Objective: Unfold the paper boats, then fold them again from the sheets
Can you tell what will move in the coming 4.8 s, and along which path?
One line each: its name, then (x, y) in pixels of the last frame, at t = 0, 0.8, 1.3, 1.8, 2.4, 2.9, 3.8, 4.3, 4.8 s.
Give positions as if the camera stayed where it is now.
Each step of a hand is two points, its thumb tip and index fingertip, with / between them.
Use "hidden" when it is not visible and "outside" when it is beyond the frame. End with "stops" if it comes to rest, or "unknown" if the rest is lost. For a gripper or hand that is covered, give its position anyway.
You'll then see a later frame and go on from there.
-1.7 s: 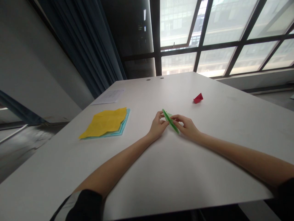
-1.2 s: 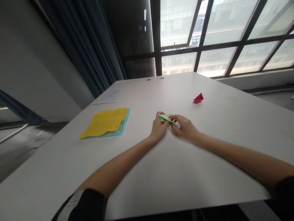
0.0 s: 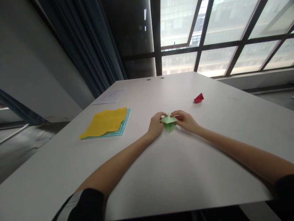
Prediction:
left hand: (163, 122)/(168, 117) (167, 126)/(170, 123) (168, 125)/(170, 124) (170, 130)/(170, 121) (169, 134)/(168, 122) (169, 132)/(169, 123) (163, 120)/(168, 118) (165, 121)/(170, 120) (162, 122)/(165, 123)
right hand: (173, 121)/(171, 117) (175, 126)/(171, 124) (174, 124)/(171, 124) (173, 129)/(172, 123) (173, 130)/(172, 123) (174, 125)/(172, 125) (175, 117)/(172, 115) (175, 117)/(171, 117) (174, 118)/(170, 117)

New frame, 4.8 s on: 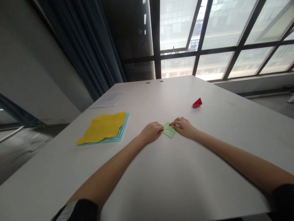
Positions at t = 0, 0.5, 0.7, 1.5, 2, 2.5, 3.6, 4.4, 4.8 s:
left hand: (161, 131)/(165, 132) (159, 130)/(162, 130) (159, 129)/(163, 126) (160, 125)/(161, 124) (162, 130)/(163, 129) (168, 138)/(167, 132) (172, 137)/(168, 136) (169, 131)/(166, 134) (169, 127)/(167, 130)
right hand: (173, 126)/(169, 125) (174, 125)/(168, 124) (174, 125)/(170, 123) (178, 130)/(172, 126) (176, 129)/(175, 128) (176, 131)/(175, 131) (175, 133)/(175, 134) (173, 130)/(174, 129) (170, 134)/(170, 131)

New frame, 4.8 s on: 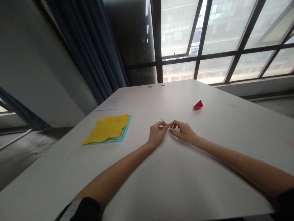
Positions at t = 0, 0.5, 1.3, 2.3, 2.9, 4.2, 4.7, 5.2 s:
green origami paper boat: (166, 124) (169, 126) (171, 131) (169, 130) (170, 129) (171, 121) (168, 125) (172, 128)
left hand: (169, 124)/(167, 128) (167, 126)/(165, 124) (165, 132)/(171, 130) (170, 133)/(167, 129) (168, 125)/(169, 125) (166, 122)/(166, 120) (168, 124)/(167, 122) (173, 128)/(169, 125)
right hand: (170, 130)/(170, 128) (172, 127)/(171, 122) (177, 131)/(171, 129) (173, 131)/(170, 127) (172, 124)/(171, 123) (175, 121)/(175, 121) (172, 124)/(172, 126) (172, 122)/(172, 122)

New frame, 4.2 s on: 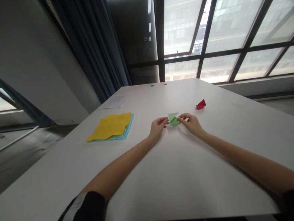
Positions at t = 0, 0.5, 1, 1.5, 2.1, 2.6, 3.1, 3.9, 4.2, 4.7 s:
green origami paper boat: (174, 119) (171, 123) (175, 126) (177, 126) (177, 127) (171, 121) (174, 122) (176, 129) stops
left hand: (168, 120)/(169, 118) (171, 122)/(169, 120) (175, 126)/(171, 123) (176, 127)/(174, 127) (176, 126)/(173, 130) (171, 120)/(168, 124) (175, 126)/(173, 129) (176, 132)/(173, 128) stops
right hand: (178, 119)/(178, 119) (174, 122)/(175, 124) (175, 120)/(175, 120) (174, 122)/(175, 122) (178, 117)/(178, 120) (175, 121)/(175, 123) (176, 120)/(177, 121) (180, 130)/(176, 125) (179, 132)/(174, 124) (179, 129)/(174, 126)

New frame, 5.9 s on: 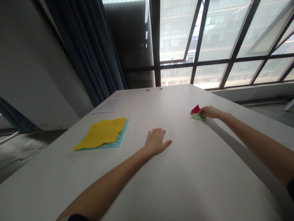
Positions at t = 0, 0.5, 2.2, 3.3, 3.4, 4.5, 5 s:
yellow paper sheet: (102, 133) (102, 133) (103, 134) (168, 140) (167, 139) (167, 129) (168, 129)
left hand: (171, 141)/(166, 132) (171, 141)/(166, 132) (116, 132)/(114, 132) (163, 162)/(165, 164) (166, 160)/(165, 158) (155, 134)/(152, 129) (155, 129)/(156, 123)
right hand: (203, 115)/(199, 116) (196, 110)/(194, 110) (174, 138)/(170, 131) (179, 130)/(173, 130) (179, 131)/(174, 130) (178, 130)/(177, 125) (178, 130)/(177, 122)

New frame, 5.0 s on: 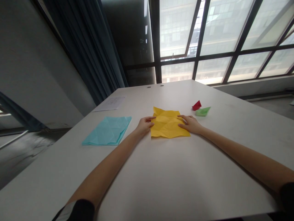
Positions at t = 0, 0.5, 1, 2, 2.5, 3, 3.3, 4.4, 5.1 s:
yellow paper sheet: (168, 123) (167, 122) (167, 124) (168, 124) (166, 126) (167, 127) (167, 127) (170, 124) (170, 129)
left hand: (156, 124)/(156, 118) (157, 122)/(157, 117) (153, 119)/(153, 116) (158, 127)/(160, 125) (163, 130)/(164, 127) (162, 132)/(158, 123) (161, 133)/(158, 123) (158, 128)/(155, 123) (155, 130)/(156, 118)
right hand: (179, 124)/(178, 117) (180, 122)/(178, 114) (180, 118)/(180, 117) (179, 124)/(177, 123) (173, 130)/(167, 126) (176, 133)/(172, 123) (177, 135)/(172, 127) (183, 116)/(181, 115) (181, 122)/(181, 120)

